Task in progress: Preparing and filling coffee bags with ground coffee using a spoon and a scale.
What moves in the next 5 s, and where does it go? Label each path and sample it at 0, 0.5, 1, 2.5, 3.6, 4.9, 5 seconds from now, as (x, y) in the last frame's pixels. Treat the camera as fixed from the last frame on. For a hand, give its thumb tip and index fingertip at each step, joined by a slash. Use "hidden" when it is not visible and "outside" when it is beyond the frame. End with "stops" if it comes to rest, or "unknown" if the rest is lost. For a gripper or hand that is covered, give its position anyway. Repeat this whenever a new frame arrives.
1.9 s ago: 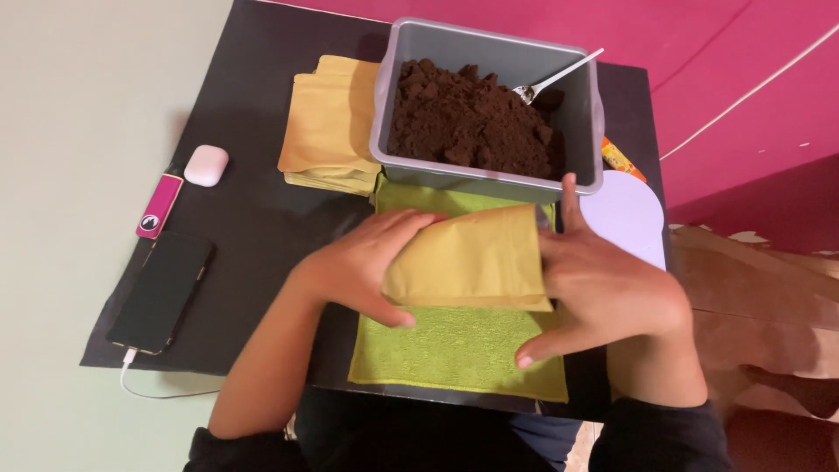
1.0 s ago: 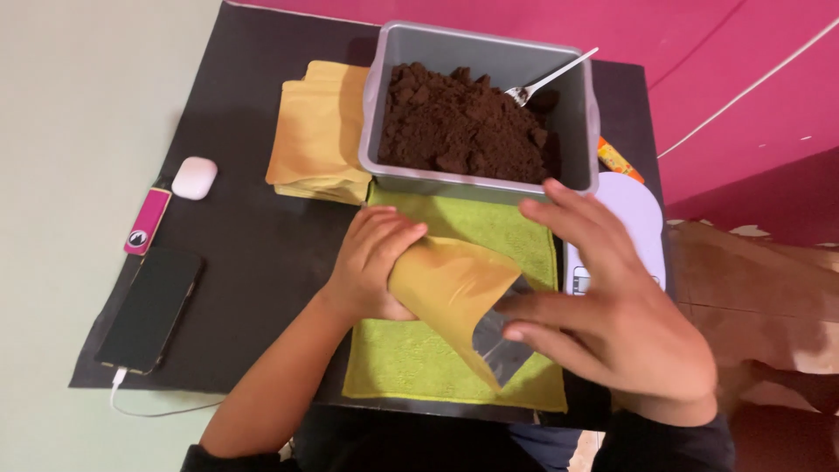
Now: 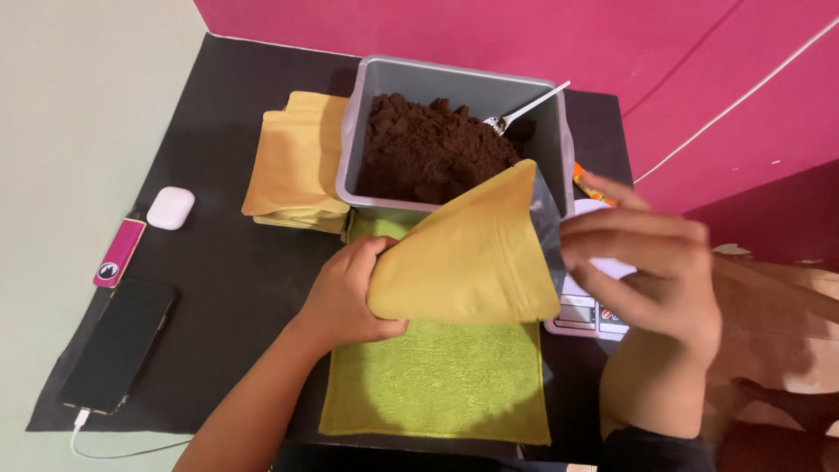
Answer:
yellow foil-lined pouch: (472, 256) (458, 278) (463, 257) (481, 248) (448, 314) (347, 187) (373, 226)
left hand: (403, 319)/(394, 244) (404, 313)/(387, 240) (441, 326)/(416, 265) (446, 330)/(422, 265) (427, 315)/(385, 224) (375, 277)/(333, 207) (410, 305)/(411, 267)
right hand: (569, 256)/(560, 262) (525, 381)/(624, 186) (428, 334)/(544, 176) (515, 234)/(591, 151) (448, 296)/(508, 234) (562, 116)/(545, 116) (568, 110)/(542, 106)

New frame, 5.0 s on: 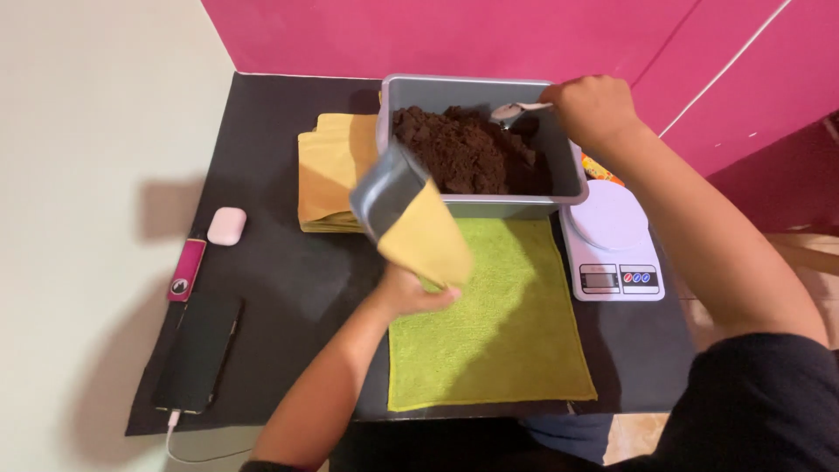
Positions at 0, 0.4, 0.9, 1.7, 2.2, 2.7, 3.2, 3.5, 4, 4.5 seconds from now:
yellow foil-lined pouch: (413, 223) (533, 315) (530, 298) (522, 292) (526, 290) (527, 294) (529, 295) (525, 291) (487, 233) (312, 139)
white plastic spoon: (527, 109) (490, 160) (502, 133) (474, 111) (524, 152) (496, 176) (476, 141) (447, 123) (453, 123) (497, 136)
left hand: (454, 289)/(450, 256) (477, 346)/(504, 273) (477, 338)/(499, 264) (476, 335)/(495, 260) (473, 337)/(495, 260) (476, 338)/(496, 259) (478, 341)/(497, 261) (475, 335)/(493, 256) (461, 303)/(445, 226) (346, 204)/(287, 158)
right hand: (570, 104)/(546, 105) (514, 148)/(509, 156) (529, 114)/(520, 122) (486, 100)/(492, 113) (537, 153)/(540, 148) (513, 159)/(524, 169) (488, 134)/(499, 130) (451, 102)/(481, 115) (463, 111)/(477, 112) (522, 143)/(516, 138)

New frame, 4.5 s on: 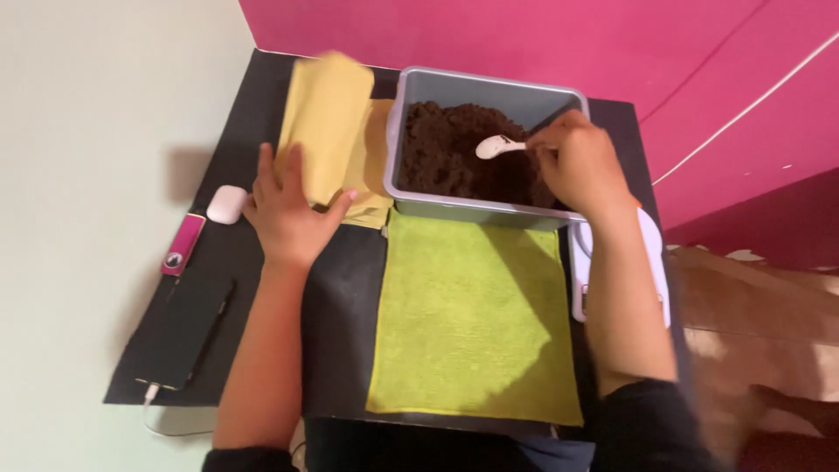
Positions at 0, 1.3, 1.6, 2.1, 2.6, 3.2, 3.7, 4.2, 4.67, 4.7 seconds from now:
yellow foil-lined pouch: (323, 128) (309, 153) (309, 153) (309, 153) (309, 153) (317, 149) (253, 164) (397, 360) (474, 364) (488, 365)
white plastic spoon: (514, 146) (588, 155) (534, 173) (553, 149) (541, 180) stops
left hand: (350, 199)/(294, 146) (492, 277)/(499, 250) (484, 259)/(493, 218) (483, 251)/(487, 211) (360, 179)/(325, 146) (299, 195)/(288, 161) (163, 274)/(154, 229) (287, 331)/(314, 336) (366, 357)/(374, 358) (376, 361)/(384, 368)
right hand: (540, 155)/(534, 150) (615, 157)/(613, 138) (549, 170)/(550, 148) (574, 143)/(574, 134) (567, 160)/(622, 89) (690, 285)/(719, 260) (616, 293)/(630, 264) (616, 344)/(654, 308) (563, 429)/(597, 355) (545, 458)/(577, 371)

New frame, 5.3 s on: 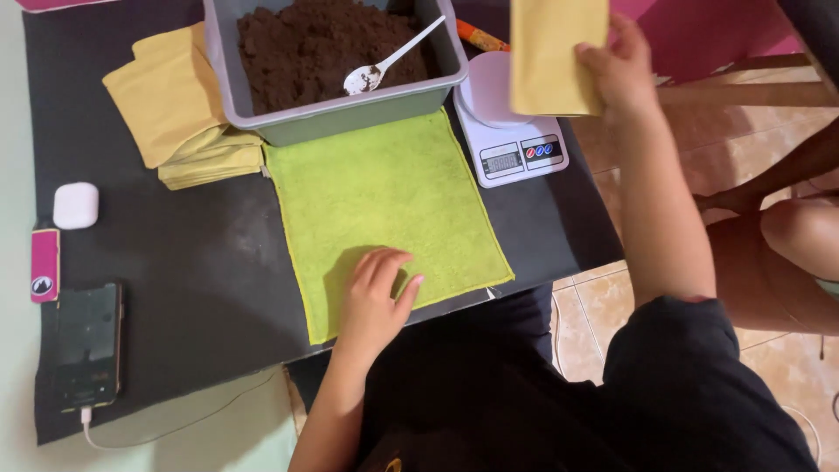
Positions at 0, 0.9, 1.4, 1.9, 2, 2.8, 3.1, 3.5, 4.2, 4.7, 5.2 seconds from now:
yellow foil-lined pouch: (558, 52) (517, 85) (517, 85) (517, 85) (517, 85) (517, 85) (517, 85) (583, 66) (65, 115) (160, 117) (160, 117)
left hand: (421, 280)/(411, 258) (430, 284)/(415, 256) (426, 282)/(414, 256) (428, 283)/(416, 257) (428, 283)/(416, 256) (425, 283)/(415, 257) (425, 286)/(415, 256) (430, 285)/(418, 256) (24, 171)/(26, 151) (110, 116)/(50, 90) (419, 161)/(420, 148)
right hand: (581, 46)/(599, 14) (560, 145)/(575, 89) (572, 134)/(568, 85) (566, 115)/(564, 74) (561, 130)/(575, 75) (550, 150)/(556, 85) (549, 81)/(569, 51) (654, 28)/outside (544, 54)/(551, 47) (557, 53)/(560, 56) (435, 22)/(420, 9)

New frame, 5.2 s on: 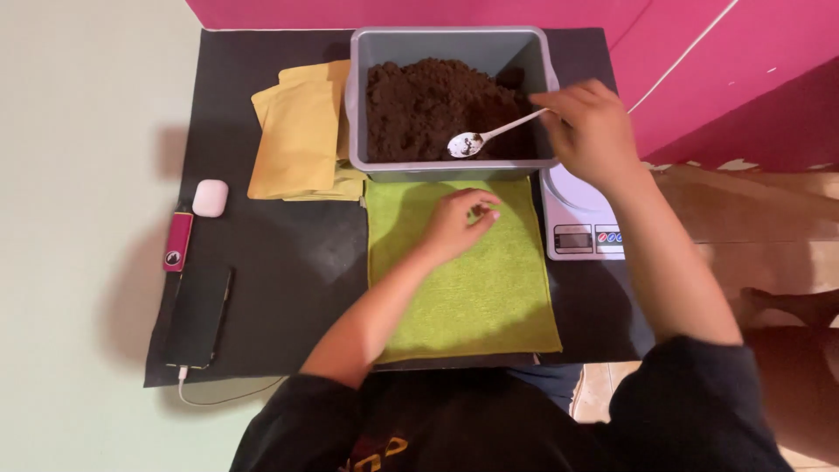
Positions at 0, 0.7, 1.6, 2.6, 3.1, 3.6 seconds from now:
white plastic spoon: (496, 131) (452, 96) (462, 72) (425, 84) (433, 121) (451, 74)
left hand: (497, 218)/(501, 207) (483, 207)/(474, 187) (484, 199)/(475, 176) (470, 189)/(476, 152) (478, 196)/(482, 158) (479, 201)/(485, 162)
right hand: (545, 115)/(535, 103) (471, 85)/(473, 90) (496, 46)/(499, 61) (442, 64)/(441, 72) (452, 101)/(455, 114) (476, 49)/(468, 64)

